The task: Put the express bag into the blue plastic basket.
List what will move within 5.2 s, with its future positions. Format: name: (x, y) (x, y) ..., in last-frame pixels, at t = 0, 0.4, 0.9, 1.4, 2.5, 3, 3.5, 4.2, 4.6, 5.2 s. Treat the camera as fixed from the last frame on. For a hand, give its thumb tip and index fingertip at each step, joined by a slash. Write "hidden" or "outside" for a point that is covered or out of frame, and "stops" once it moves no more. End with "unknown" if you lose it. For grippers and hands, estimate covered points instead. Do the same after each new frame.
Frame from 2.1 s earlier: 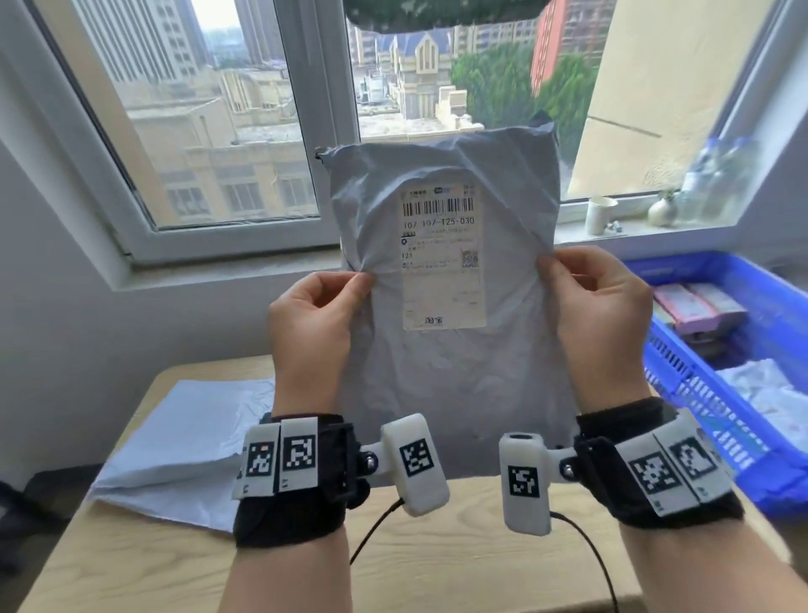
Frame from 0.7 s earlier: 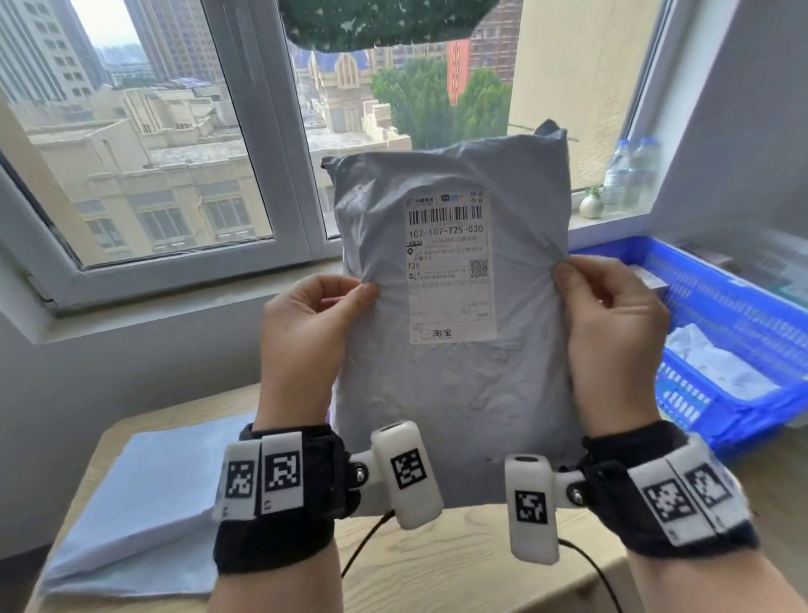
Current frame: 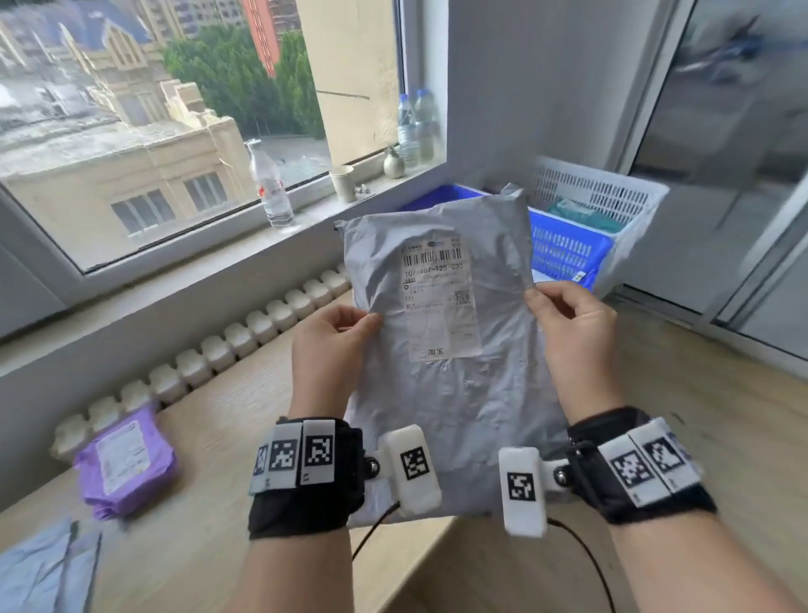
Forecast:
gray express bag with white label: (448, 354) (641, 289) (693, 227) (669, 177) (524, 223) (523, 258) (524, 270) (518, 283) (521, 279) (547, 237)
left hand: (379, 315)/(377, 327) (556, 267)/(554, 277) (627, 213)/(623, 220) (614, 176)/(611, 183) (493, 257)/(497, 254) (512, 285)/(512, 285) (528, 300)/(502, 273) (519, 307)/(503, 284) (519, 306)/(503, 284) (510, 249)/(493, 234)
right hand: (529, 293)/(529, 295) (690, 255)/(685, 259) (741, 213)/(739, 213) (702, 168)/(699, 170) (523, 219)/(521, 222) (535, 250)/(530, 253) (547, 285)/(507, 264) (544, 296)/(506, 276) (540, 290)/(506, 275) (523, 244)/(510, 232)

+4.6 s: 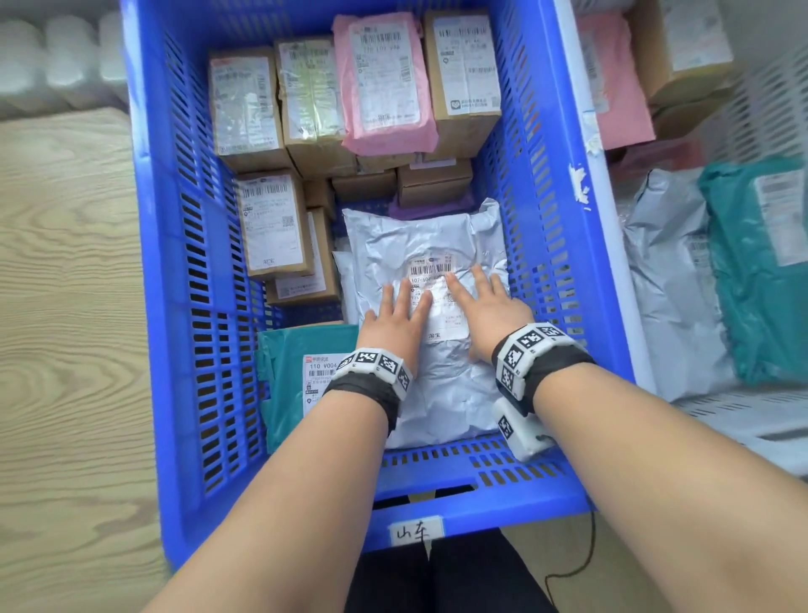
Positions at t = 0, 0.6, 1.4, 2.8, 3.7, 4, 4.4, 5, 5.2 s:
gray express bag with white label: (436, 322) (419, 288) stops
left hand: (400, 356)/(423, 288) (357, 318)/(358, 234) outside outside outside outside outside outside outside
right hand: (474, 348)/(451, 270) (429, 312)/(446, 242) outside outside outside outside outside outside outside

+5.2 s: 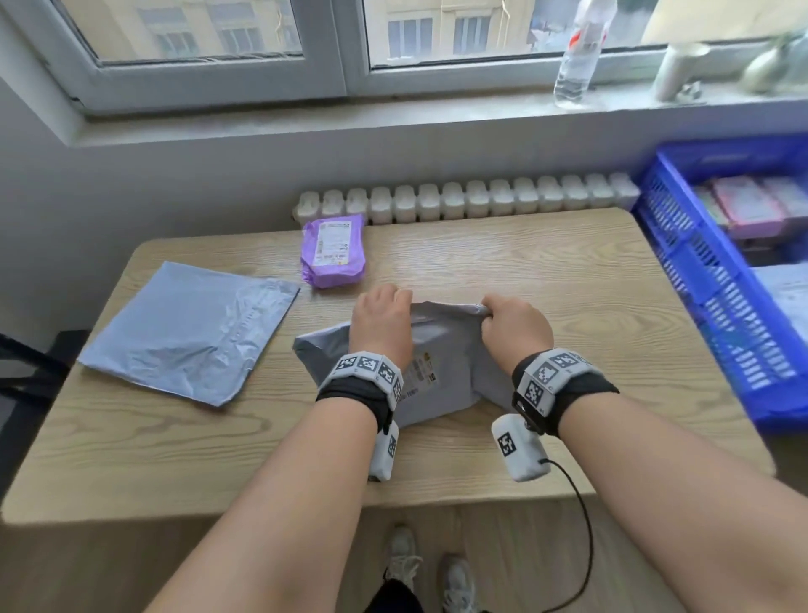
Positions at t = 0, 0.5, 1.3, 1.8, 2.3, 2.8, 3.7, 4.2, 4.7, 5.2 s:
gray express bag with yellow-marked label: (423, 363) (431, 362) (428, 352) (416, 354) (413, 361) (417, 338) (422, 173) (412, 76) (421, 63) (449, 81)
left hand: (396, 318)/(408, 294) (373, 356)/(384, 328) (386, 366)/(394, 349) (393, 383)/(377, 382) (382, 390)/(380, 394) (376, 368)/(381, 374) (330, 227)/(338, 233) (272, 144)/(287, 153) (273, 135)/(285, 137) (310, 146)/(324, 146)
right hand: (496, 318)/(485, 319) (463, 322)/(469, 310) (448, 380)/(432, 336) (455, 372)/(472, 353) (477, 386)/(477, 390) (492, 356)/(487, 361) (552, 210)/(543, 200) (577, 119)/(572, 142) (583, 112)/(583, 126) (602, 131)/(599, 148)

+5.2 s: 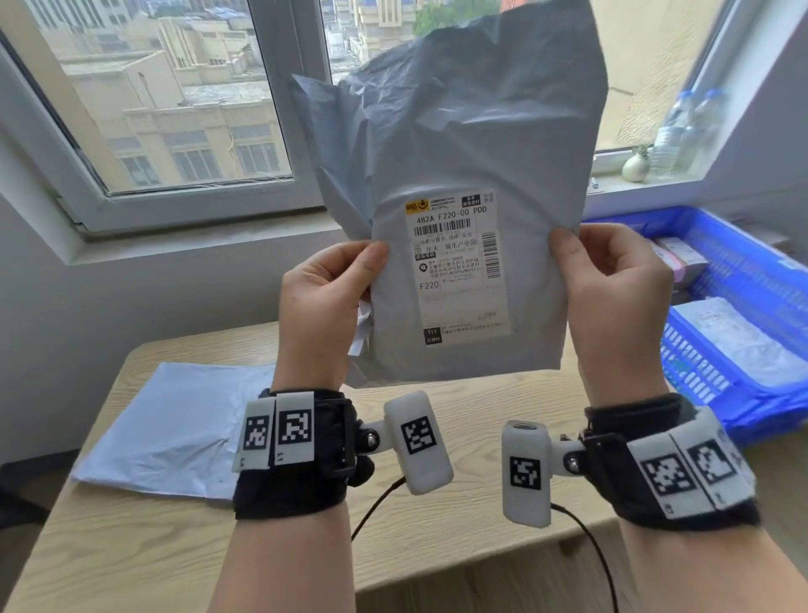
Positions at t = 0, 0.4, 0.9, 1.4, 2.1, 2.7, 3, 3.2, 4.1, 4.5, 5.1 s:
gray express bag with yellow-marked label: (457, 202) (523, 274) (689, 344) outside outside (750, 322) (728, 343) (725, 348) (715, 359) (731, 369) (731, 369)
left hand: (380, 249)/(386, 248) (460, 293)/(460, 290) (647, 349)/(671, 342) outside (807, 294)/(792, 289) (755, 319)/(737, 309) (747, 343)/(746, 343) (748, 348)/(745, 351) (735, 360)/(722, 339) (739, 325)/(719, 305) (719, 283)/(697, 266)
right hand: (564, 227)/(563, 236) (611, 300)/(615, 292) (796, 370)/(799, 353) outside outside outside/(804, 292) (800, 345)/(782, 325) (797, 347)/(783, 334) (784, 355)/(734, 331) (770, 323)/(748, 309) (751, 283)/(717, 263)

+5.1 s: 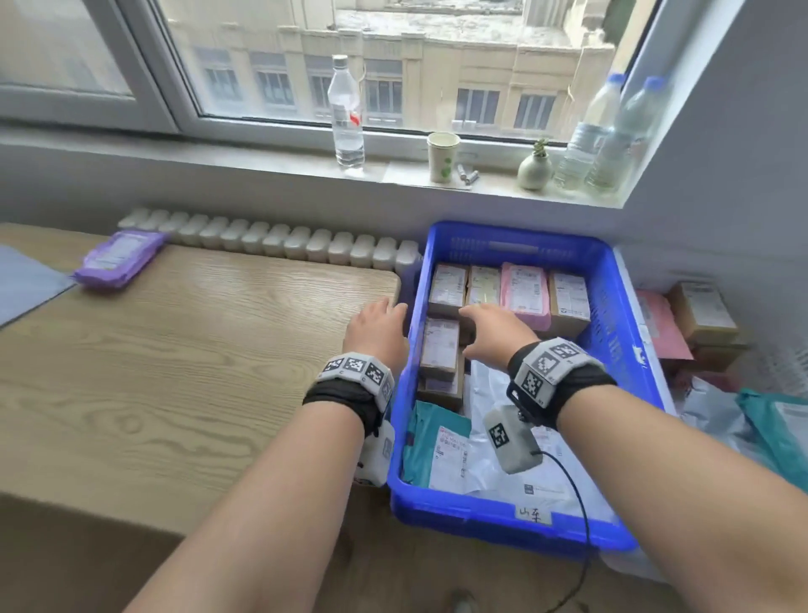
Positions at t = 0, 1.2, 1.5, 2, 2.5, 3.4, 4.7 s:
flat gray express bag with yellow-marked label: (23, 283) (23, 283) (23, 283) (23, 283) (20, 308) (10, 296) (122, 399)
left hand: (401, 332)/(402, 302) outside outside outside outside outside (19, 362)/(46, 344)
right hand: (470, 349)/(461, 311) outside outside outside outside outside (86, 341)/(106, 329)

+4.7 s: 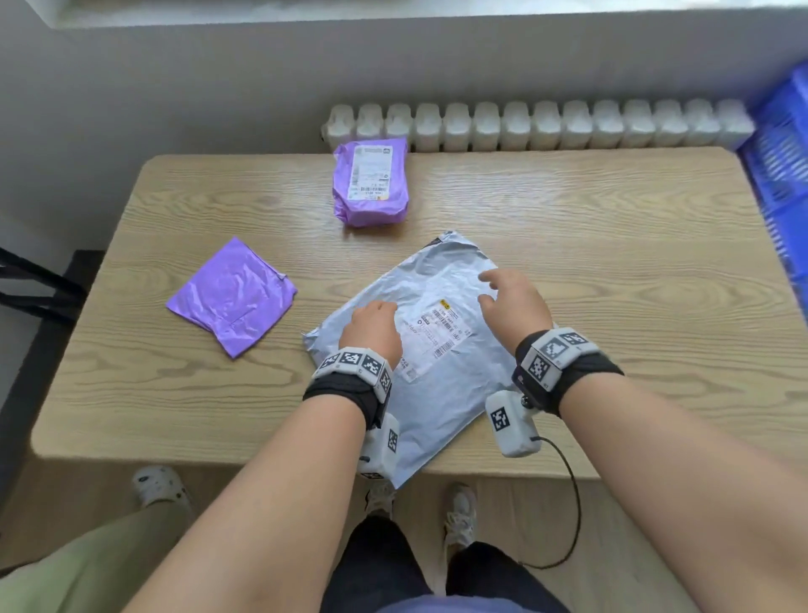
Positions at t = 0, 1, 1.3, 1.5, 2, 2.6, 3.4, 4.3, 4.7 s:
flat gray express bag with yellow-marked label: (427, 348) (445, 350) (446, 349) (446, 348) (462, 346) (553, 241) outside outside hidden
left hand: (391, 330)/(392, 304) (409, 344)/(393, 331) (410, 350)/(397, 341) (411, 349)/(404, 354) (411, 332)/(412, 337) (486, 230)/(478, 250) outside unknown
right hand: (484, 294)/(481, 275) (504, 347)/(528, 333) (506, 352)/(534, 355) (516, 351)/(532, 355) (544, 351)/(543, 348) (712, 256)/(698, 241) unknown

